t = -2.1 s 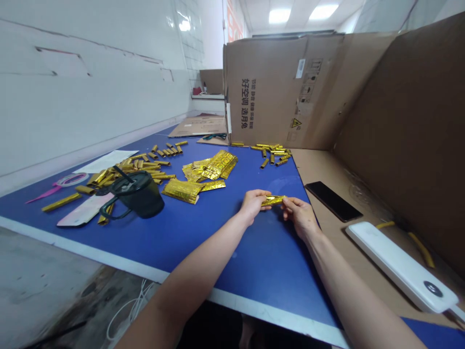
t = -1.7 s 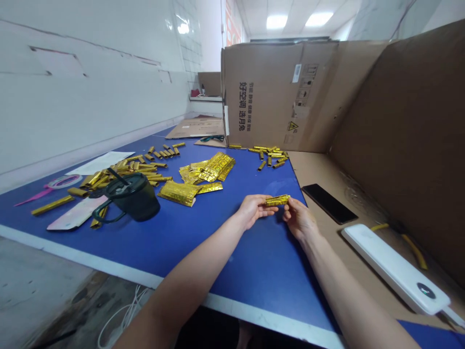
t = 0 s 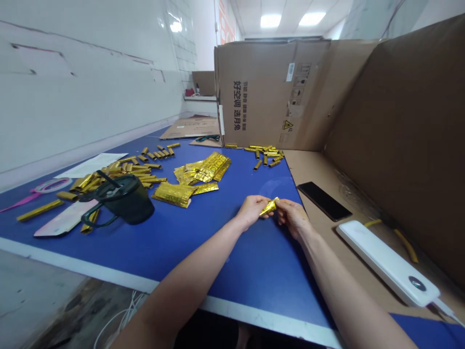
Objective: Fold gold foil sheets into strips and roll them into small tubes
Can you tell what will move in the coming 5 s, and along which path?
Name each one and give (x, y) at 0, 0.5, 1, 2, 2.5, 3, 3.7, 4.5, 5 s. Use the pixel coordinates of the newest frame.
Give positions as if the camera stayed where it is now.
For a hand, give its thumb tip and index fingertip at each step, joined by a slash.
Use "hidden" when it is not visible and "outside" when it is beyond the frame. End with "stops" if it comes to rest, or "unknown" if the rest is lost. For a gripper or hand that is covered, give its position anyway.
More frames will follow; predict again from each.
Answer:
small gold foil sheet: (269, 207) (267, 210) (272, 210) (276, 209) (280, 209) (284, 206) (278, 202) (267, 204) (269, 203)
left hand: (270, 202)/(275, 203) (267, 199)/(274, 203) (271, 208)/(281, 205) (274, 210)/(284, 206) (277, 212)/(291, 210) (282, 211)/(285, 204) (270, 205)/(271, 200) (261, 199)/(261, 198) (262, 200)/(265, 197)
right hand: (275, 201)/(279, 207) (273, 205)/(276, 210) (277, 204)/(282, 209) (282, 204)/(282, 203) (283, 201)/(285, 203) (288, 196)/(291, 200) (287, 196)/(290, 200) (275, 203)/(277, 200) (277, 202)/(280, 200)

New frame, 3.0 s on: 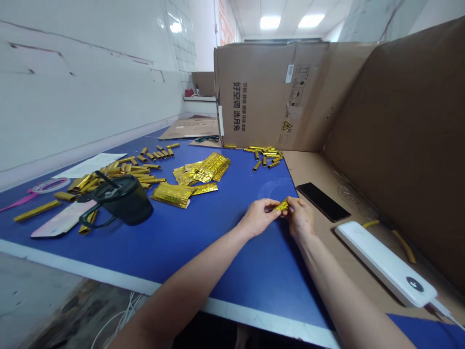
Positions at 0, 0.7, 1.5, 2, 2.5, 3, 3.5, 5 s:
small gold foil sheet: (283, 207) (277, 202) (266, 204) (268, 204) (267, 206) (265, 206) (262, 207) (261, 207)
left hand: (281, 212)/(284, 205) (270, 206)/(270, 201) (260, 200)/(260, 198) (261, 200)/(264, 198) (261, 203)/(263, 199) (258, 202)/(260, 198) (257, 202)/(261, 199) (260, 207)/(262, 201)
right hand: (287, 197)/(290, 201) (286, 197)/(289, 201) (274, 203)/(276, 201) (276, 203)/(279, 200) (270, 206)/(271, 202) (268, 206)/(269, 202) (270, 206)/(269, 203) (267, 210)/(262, 207)

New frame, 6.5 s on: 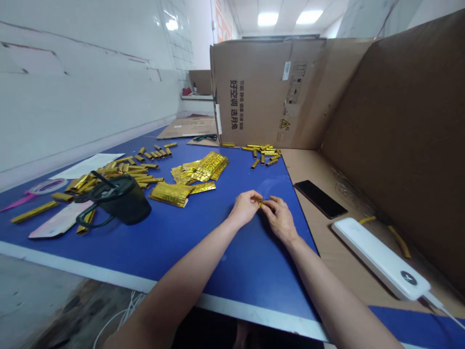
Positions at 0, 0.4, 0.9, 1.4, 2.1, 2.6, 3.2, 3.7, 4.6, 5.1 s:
left hand: (256, 205)/(263, 200) (258, 202)/(267, 198) (265, 202)/(267, 198) (257, 198)/(260, 196) (260, 200)/(266, 198) (260, 200)/(268, 199) (264, 201)/(270, 199) (268, 203)/(273, 200) (261, 201)/(265, 198) (266, 198)/(264, 194)
right hand: (264, 206)/(261, 203) (271, 199)/(283, 190) (273, 197)/(276, 199) (275, 197)/(278, 197) (274, 198)/(276, 200) (273, 199)/(277, 202) (274, 199)/(274, 200) (274, 200)/(279, 204) (276, 201)/(279, 197) (275, 201)/(279, 198)

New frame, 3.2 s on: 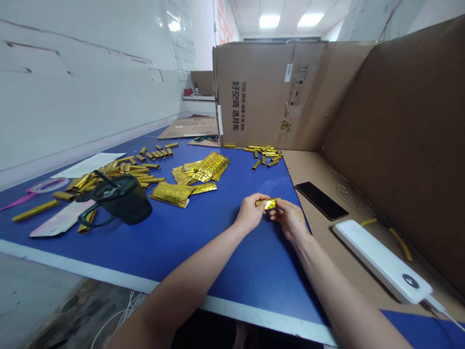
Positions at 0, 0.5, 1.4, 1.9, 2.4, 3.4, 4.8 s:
left hand: (265, 203)/(271, 200) (269, 204)/(274, 201) (262, 202)/(266, 199) (267, 199)/(265, 195) (266, 197)/(264, 197) (267, 197)/(265, 200) (261, 197)/(259, 198)

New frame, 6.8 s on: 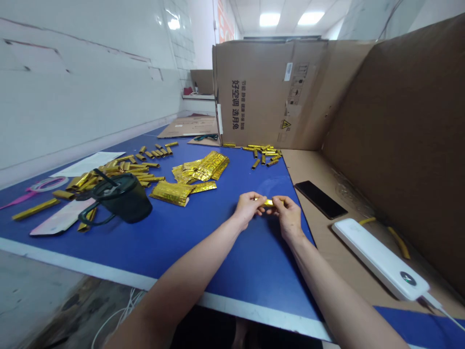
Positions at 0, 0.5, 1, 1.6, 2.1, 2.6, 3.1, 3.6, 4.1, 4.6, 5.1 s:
left hand: (268, 198)/(265, 201) (266, 197)/(267, 202) (264, 194)/(264, 200) (267, 197)/(266, 199) (265, 197)/(264, 199) (263, 196)/(263, 193) (259, 193)/(259, 193) (258, 193)/(256, 189) (265, 200)/(268, 194) (256, 201)/(259, 197) (258, 198)/(262, 197)
right hand: (274, 198)/(274, 199) (274, 198)/(274, 200) (275, 198)/(274, 200) (275, 197)/(275, 199) (277, 196)/(276, 198) (280, 196)/(281, 193) (277, 197)/(276, 195) (273, 198)/(272, 195) (281, 194)/(280, 200) (277, 203)/(274, 198) (274, 206)/(275, 204)

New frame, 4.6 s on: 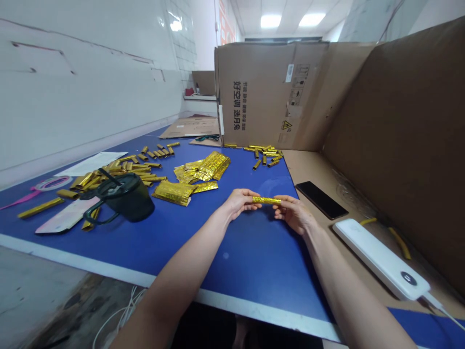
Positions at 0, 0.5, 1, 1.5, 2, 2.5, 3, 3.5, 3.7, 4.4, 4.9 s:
left hand: (257, 200)/(259, 197) (259, 198)/(263, 197) (266, 205)/(265, 206) (264, 199)/(263, 203) (264, 201)/(265, 202) (267, 200)/(266, 195) (267, 198)/(267, 199) (264, 195)/(263, 198) (263, 195)/(263, 197) (261, 193)/(261, 193) (262, 195)/(262, 191)

